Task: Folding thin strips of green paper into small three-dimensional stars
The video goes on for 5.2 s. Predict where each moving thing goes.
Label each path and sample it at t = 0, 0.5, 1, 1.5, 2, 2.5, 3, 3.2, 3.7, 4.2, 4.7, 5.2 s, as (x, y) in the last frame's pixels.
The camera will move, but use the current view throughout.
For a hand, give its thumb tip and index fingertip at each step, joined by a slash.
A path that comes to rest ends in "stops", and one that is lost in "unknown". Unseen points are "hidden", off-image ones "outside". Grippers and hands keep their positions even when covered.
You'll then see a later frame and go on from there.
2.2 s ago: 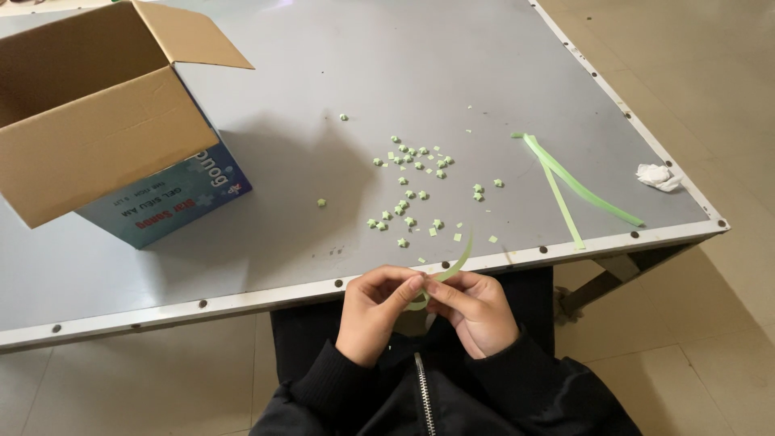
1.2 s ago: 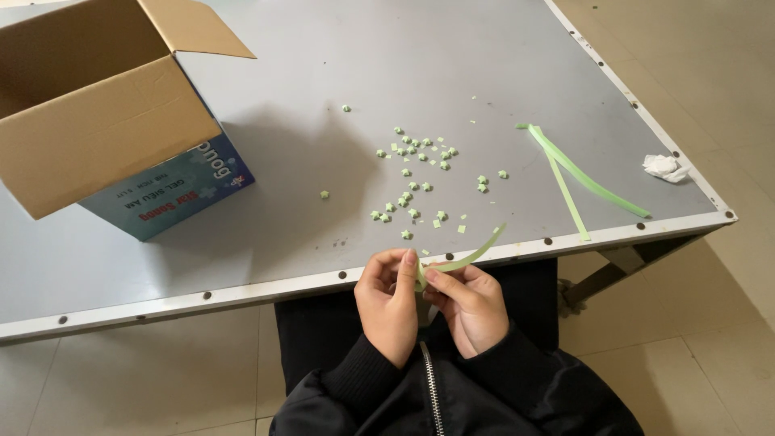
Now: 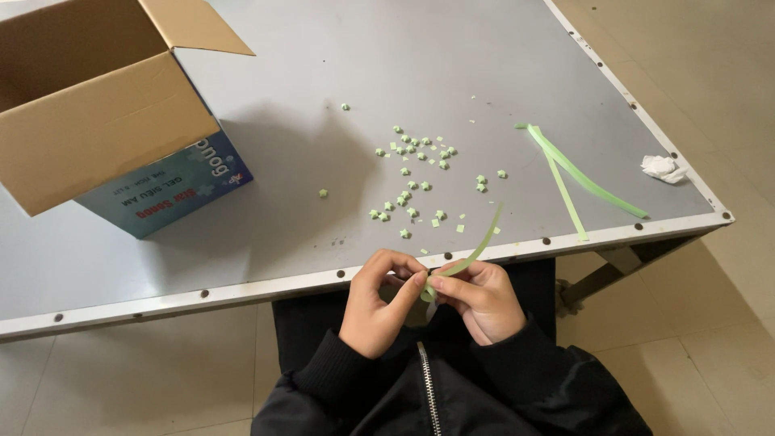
green paper strip: (455, 269) (455, 269) (464, 270) (457, 266) (435, 273) (441, 262) (419, 275) (409, 265) (404, 258) (410, 260) (414, 262) (407, 257)
left hand: (422, 275)/(422, 277) (422, 276)/(418, 283) (424, 282)/(425, 291) (425, 297)/(427, 296) (430, 303)/(424, 310) (436, 307)/(433, 313) (421, 287)/(419, 291) (415, 275)/(419, 284) (412, 272)/(413, 285) (417, 279)/(416, 294) (421, 285)/(418, 299) (410, 272)/(414, 289)
right hand: (434, 281)/(435, 277) (426, 282)/(431, 271) (428, 281)/(432, 272) (427, 284)/(432, 273) (430, 291)/(426, 268) (434, 280)/(437, 271) (433, 290)/(428, 283) (430, 294)/(425, 285) (427, 297)/(421, 287) (428, 304)/(422, 301) (436, 313)/(425, 306) (427, 298)/(424, 286)

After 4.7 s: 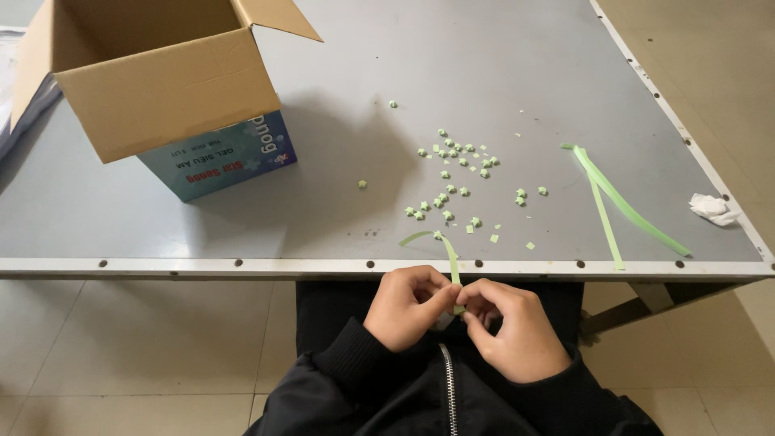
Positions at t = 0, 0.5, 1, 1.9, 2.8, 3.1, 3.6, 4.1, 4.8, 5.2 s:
left hand: (459, 287)/(453, 300) (450, 272)/(450, 290) (460, 290)/(454, 298) (458, 290)/(449, 298) (449, 274)/(453, 284) (449, 274)/(454, 285) (452, 280)/(452, 297) (452, 280)/(450, 297) (446, 270)/(448, 287) (457, 287)/(457, 295)
right hand: (469, 317)/(459, 308) (463, 301)/(461, 289) (468, 292)/(465, 285) (467, 294)/(464, 280) (459, 300)/(455, 290) (458, 298)/(454, 292) (463, 306)/(451, 299) (464, 307)/(450, 300) (463, 296)/(456, 290) (462, 294)/(463, 286)

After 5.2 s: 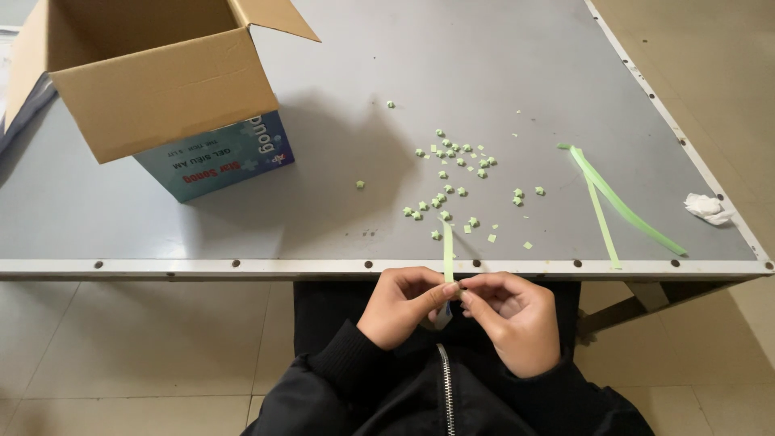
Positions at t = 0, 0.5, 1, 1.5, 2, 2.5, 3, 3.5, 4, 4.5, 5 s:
green paper strip: (448, 257) (446, 262) (454, 266) (454, 269) (453, 281) (483, 359) (476, 343) (485, 340) (489, 343) (492, 344) (499, 353)
left hand: (455, 287)/(455, 294) (456, 289)/(454, 300) (462, 297)/(465, 291) (469, 304)/(469, 294) (464, 323)/(462, 314) (445, 303)/(452, 298) (442, 283)/(450, 277) (453, 288)/(454, 286) (450, 281)/(452, 288) (445, 280)/(447, 287) (457, 301)/(462, 308)
right hand: (460, 294)/(460, 286) (466, 303)/(461, 291) (464, 301)/(462, 290) (464, 303)/(465, 296) (467, 325)/(463, 305) (458, 295)/(469, 321) (453, 297)/(457, 290) (453, 291)/(453, 288) (452, 291)/(451, 287) (456, 292)/(451, 285) (460, 307)/(472, 304)

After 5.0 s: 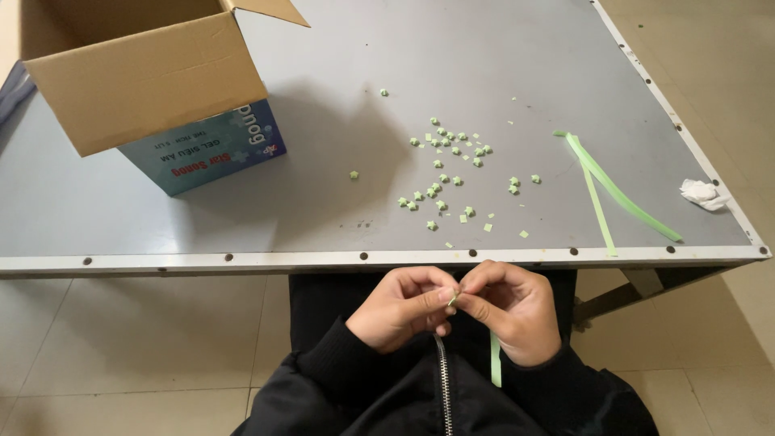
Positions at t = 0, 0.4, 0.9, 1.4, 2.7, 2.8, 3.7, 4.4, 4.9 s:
green paper strip: (494, 344) (496, 343) (450, 282) (454, 285) (453, 295) (454, 301) (451, 280) stops
left hand: (452, 293)/(457, 299) (452, 284)/(456, 291) (444, 271)/(448, 278) (450, 277)/(455, 283) (450, 291)/(454, 292) (449, 298)/(456, 297) (445, 276)/(454, 271) stops
right hand: (455, 299)/(467, 295) (453, 286)/(469, 292) (456, 284)/(455, 278) (459, 285)/(464, 280) (457, 289)/(462, 287) (457, 294)/(465, 293) (459, 279)/(465, 278) (464, 275)/(463, 269) (465, 271)/(463, 267)

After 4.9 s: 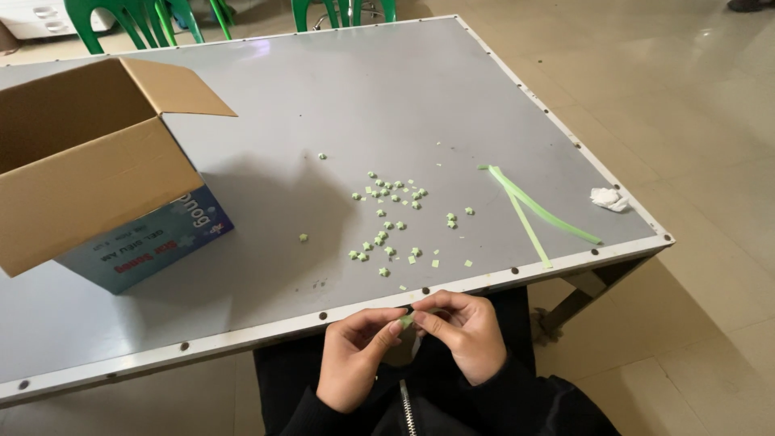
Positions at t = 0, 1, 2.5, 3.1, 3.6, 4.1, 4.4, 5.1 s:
left hand: (401, 325)/(404, 314) (394, 315)/(403, 311) (401, 320)/(403, 308) (405, 331)/(411, 331) (396, 317)/(406, 322) (389, 315)/(394, 314) (401, 323)/(411, 325) (399, 324)/(402, 310)
right hand: (413, 315)/(411, 311) (410, 315)/(409, 310) (417, 314)/(412, 312) (410, 332)/(418, 336) (413, 321)/(412, 322) (410, 318)/(410, 321) (408, 321)/(410, 327) (413, 313)/(409, 314)

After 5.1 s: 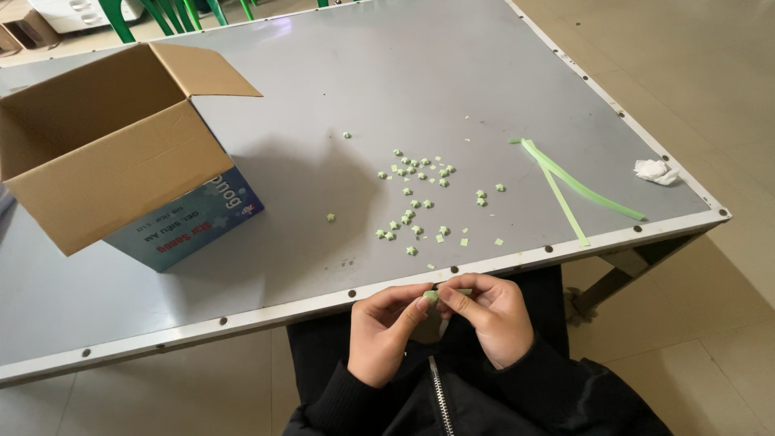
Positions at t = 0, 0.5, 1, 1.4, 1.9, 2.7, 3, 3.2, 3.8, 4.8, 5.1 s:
green paper strip: (430, 296) (435, 308) (429, 303) (428, 302) (432, 300) (430, 308) (431, 306) (432, 296) (430, 300) (433, 308) (432, 311)
left hand: (428, 302)/(430, 288) (431, 308)/(439, 295) (420, 295)/(431, 297) (421, 299)/(424, 296) (427, 302)/(435, 292) (425, 306)/(432, 303) (426, 308)/(440, 292) (428, 302)/(444, 281) (427, 298)/(419, 287) (428, 311)/(425, 315) (426, 310)/(421, 317)
right hand: (441, 291)/(437, 292) (436, 308)/(446, 311) (437, 298)/(437, 307) (435, 298)/(431, 305) (441, 291)/(439, 296) (437, 298)/(438, 310) (432, 309)/(436, 316) (433, 295)/(444, 305) (431, 311)/(430, 294) (434, 311)/(432, 300) (432, 313)/(431, 302)

